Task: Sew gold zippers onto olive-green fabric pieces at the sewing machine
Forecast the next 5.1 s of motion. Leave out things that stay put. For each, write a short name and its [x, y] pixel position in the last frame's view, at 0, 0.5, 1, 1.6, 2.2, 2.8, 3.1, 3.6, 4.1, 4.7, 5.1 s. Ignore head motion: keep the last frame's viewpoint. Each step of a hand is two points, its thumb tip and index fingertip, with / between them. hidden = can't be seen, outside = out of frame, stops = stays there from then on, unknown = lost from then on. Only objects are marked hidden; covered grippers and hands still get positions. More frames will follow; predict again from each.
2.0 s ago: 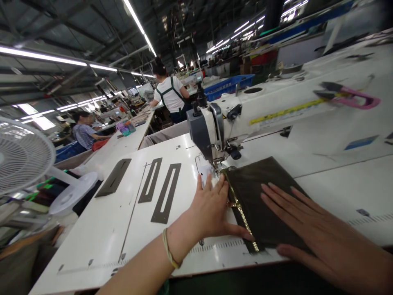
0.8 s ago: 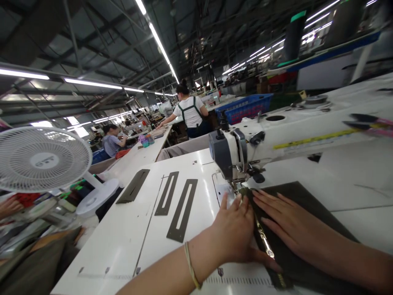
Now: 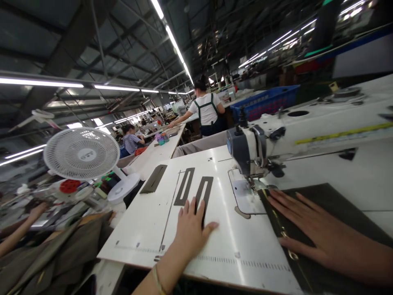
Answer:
olive fabric panel with gold zipper: [319, 238] [321, 238] [317, 233] [319, 232] [318, 222] [316, 229] [325, 236] [314, 220] [303, 203] stops
slotted olive fabric strip: [202, 201] [227, 241] [230, 233] [278, 233] [269, 219] [271, 225] [280, 233] [274, 222] [270, 210] [270, 205] [270, 207]
left hand: [218, 222]/[205, 200] [211, 256]/[223, 237] [216, 217]/[226, 214] [260, 212]/[265, 208] [246, 209]/[260, 199] [245, 210]/[260, 205] [257, 212]/[267, 208] [261, 207]/[265, 204] [260, 194]/[262, 195] stops
right hand: [280, 239]/[269, 200] [283, 213]/[269, 197] [279, 217]/[265, 198] [284, 224]/[264, 201] [271, 215]/[262, 196] [272, 221]/[264, 196] [285, 224]/[263, 202] [281, 216]/[259, 196] [279, 210]/[256, 193] [282, 207]/[257, 187] [282, 207]/[257, 187]

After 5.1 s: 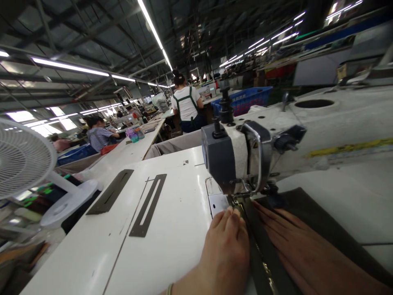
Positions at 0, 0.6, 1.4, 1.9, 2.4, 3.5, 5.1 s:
olive fabric panel with gold zipper: [307, 244] [312, 253] [310, 250] [319, 257] [307, 241] [286, 213] [290, 213]
slotted olive fabric strip: [262, 252] [261, 259] [257, 252] [259, 250] [255, 238] [239, 209] [254, 218]
left hand: [245, 228]/[246, 220] [244, 227]/[244, 220] [234, 226]/[240, 219] [246, 256]/[252, 245] [245, 239]/[247, 234] [239, 227]/[248, 223] [245, 233]/[250, 225]
right hand: [273, 245]/[242, 217] [272, 242]/[242, 215] outside/[259, 272] unknown

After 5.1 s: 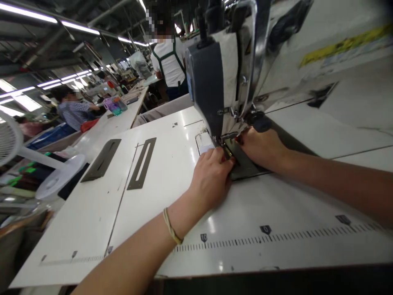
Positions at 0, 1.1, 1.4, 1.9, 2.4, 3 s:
olive fabric panel with gold zipper: [267, 147] [272, 144] [268, 144] [262, 138] [257, 135] [256, 136]
slotted olive fabric strip: [236, 159] [233, 157] [232, 156] [228, 149] [225, 149] [224, 149]
left hand: [228, 170]/[232, 164] [228, 170]/[232, 168] [225, 164]/[227, 164] [218, 164]/[224, 161] [215, 161]/[220, 158] [217, 160]/[221, 159]
right hand: [231, 140]/[237, 142] [251, 168]/[231, 165] [248, 161]/[227, 160] [240, 149]/[224, 152] [236, 145]/[225, 149] [237, 147]/[230, 151]

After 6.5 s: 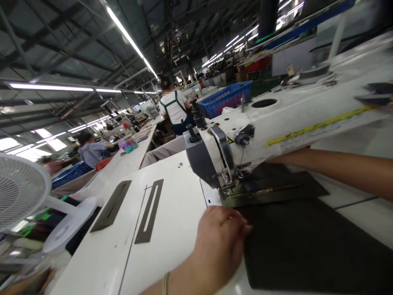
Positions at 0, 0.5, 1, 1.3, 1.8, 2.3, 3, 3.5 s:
olive fabric panel with gold zipper: [298, 229] [292, 227] [292, 222] [291, 220] [294, 221] [290, 223] [287, 217] [280, 211]
slotted olive fabric strip: [273, 190] [273, 187] [271, 183] [273, 181] [273, 182] [275, 182] [269, 179] [267, 180]
left hand: [249, 223]/[252, 223] [222, 200]/[226, 204] [229, 206]/[231, 207] [229, 204]/[232, 203] [230, 204]/[233, 203] [232, 203]/[231, 207] [227, 200]/[228, 206] [224, 198]/[225, 203]

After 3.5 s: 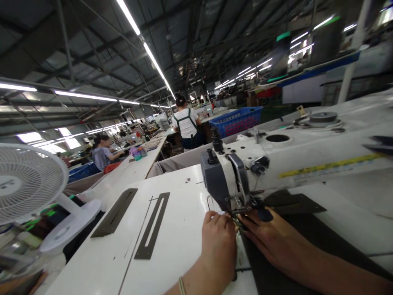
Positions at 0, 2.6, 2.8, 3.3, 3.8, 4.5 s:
olive fabric panel with gold zipper: [295, 246] [305, 285] [308, 290] [304, 278] [310, 282] [312, 280]
slotted olive fabric strip: [279, 208] [264, 283] [266, 283] [266, 291] outside [269, 285]
left hand: [232, 221]/[234, 227] [241, 254]/[247, 248] [241, 256]/[246, 248] [235, 249]/[240, 236] [248, 248]/[251, 243] [240, 251]/[250, 240]
right hand: [246, 226]/[233, 218] [300, 203]/[291, 211] [282, 204]/[283, 210] [259, 243]/[246, 228] [262, 245]/[243, 227] outside

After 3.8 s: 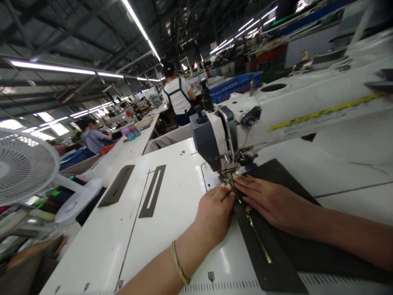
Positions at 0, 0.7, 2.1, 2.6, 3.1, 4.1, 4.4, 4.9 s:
olive fabric panel with gold zipper: [282, 217] [284, 215] [281, 197] [271, 187] [261, 180] [269, 183] [264, 187] [267, 183]
slotted olive fabric strip: [254, 229] [250, 223] [242, 204] [236, 192] [234, 190] [239, 193] [234, 197] [232, 190]
left hand: [234, 200]/[238, 196] [228, 203]/[237, 195] [231, 201]/[235, 198] [226, 195]/[231, 194] [223, 199]/[227, 195] [231, 207]/[232, 200] [231, 208]/[234, 202] [230, 203]/[238, 197]
right hand: [246, 196]/[232, 185] [264, 261]/[250, 236] [266, 225]/[244, 230] [254, 204]/[236, 211] [240, 187]/[237, 189] [230, 172]/[239, 176] [244, 219]/[234, 199] [251, 208]/[233, 199]

